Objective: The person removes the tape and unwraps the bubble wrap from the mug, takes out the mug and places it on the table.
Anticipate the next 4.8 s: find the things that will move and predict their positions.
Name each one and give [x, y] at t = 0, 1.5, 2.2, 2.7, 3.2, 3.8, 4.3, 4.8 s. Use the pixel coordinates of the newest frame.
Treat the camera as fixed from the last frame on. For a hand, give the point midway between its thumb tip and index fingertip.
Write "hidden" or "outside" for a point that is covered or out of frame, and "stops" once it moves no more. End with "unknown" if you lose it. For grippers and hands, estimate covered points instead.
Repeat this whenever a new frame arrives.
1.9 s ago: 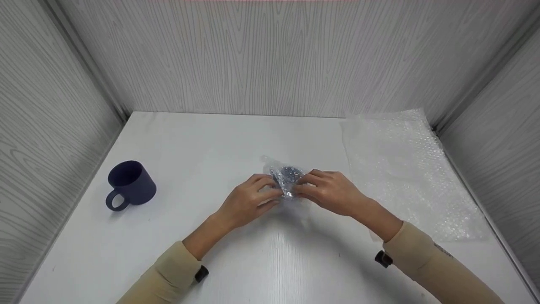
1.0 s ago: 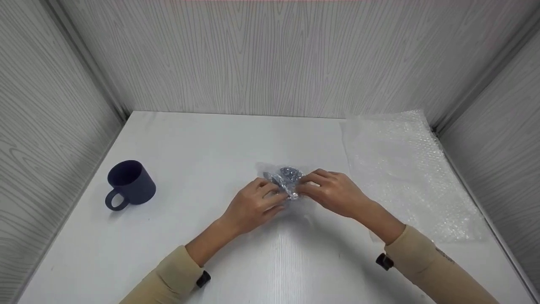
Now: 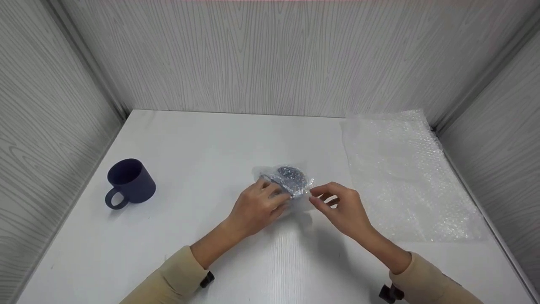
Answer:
right hand: [306, 193] [297, 194] [296, 195] [295, 196] [297, 195] [296, 189] [296, 182] [296, 172]

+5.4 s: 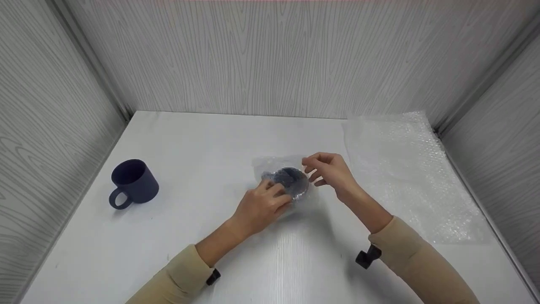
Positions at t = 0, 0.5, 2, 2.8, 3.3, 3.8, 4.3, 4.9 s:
right hand: [300, 159] [301, 149] [291, 138] [303, 162] [306, 173] [304, 178] stops

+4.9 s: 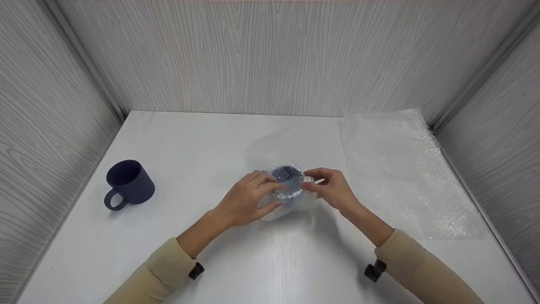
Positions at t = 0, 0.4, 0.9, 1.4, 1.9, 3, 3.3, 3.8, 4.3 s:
left hand: [279, 191] [268, 183] stops
right hand: [299, 176] [299, 176] [299, 177] [299, 176] [299, 177] [304, 181] [307, 184] [309, 192] [313, 198]

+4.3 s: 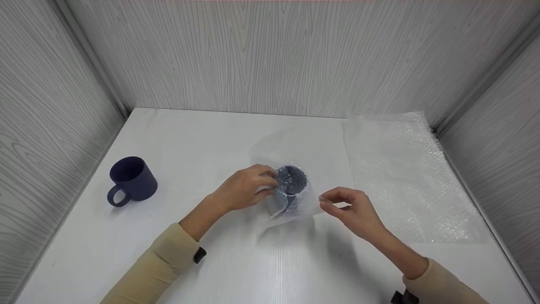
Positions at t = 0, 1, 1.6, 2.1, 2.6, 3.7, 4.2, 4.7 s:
right hand: [316, 199] [319, 211] [316, 222] [314, 234] [318, 218] [303, 184] [298, 182] [295, 184]

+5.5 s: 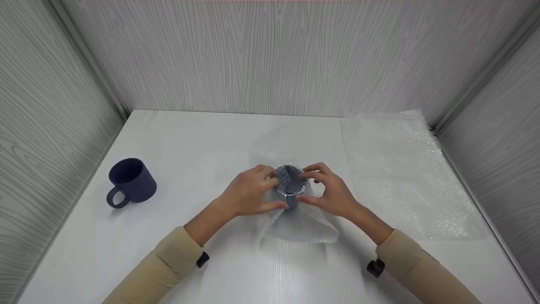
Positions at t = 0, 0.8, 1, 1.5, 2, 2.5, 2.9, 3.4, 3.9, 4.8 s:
clear bubble wrap sheet: [288, 195] [288, 196] [287, 196] [283, 197] [280, 196] [278, 196] [276, 196] stops
left hand: [277, 192] [279, 191] [279, 190] [269, 187] [258, 186] [244, 188] [237, 188] [231, 195] [225, 204] [221, 214]

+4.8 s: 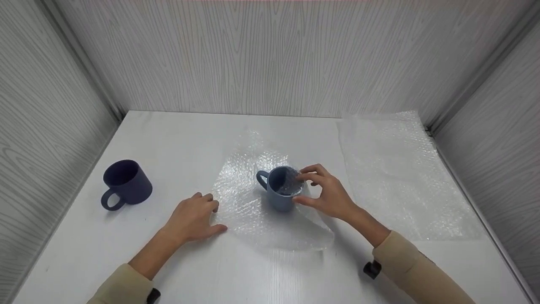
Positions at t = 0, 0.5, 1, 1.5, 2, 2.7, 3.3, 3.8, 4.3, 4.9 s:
left hand: [217, 215] [218, 216] [220, 209] [244, 197] [264, 188] [275, 191] stops

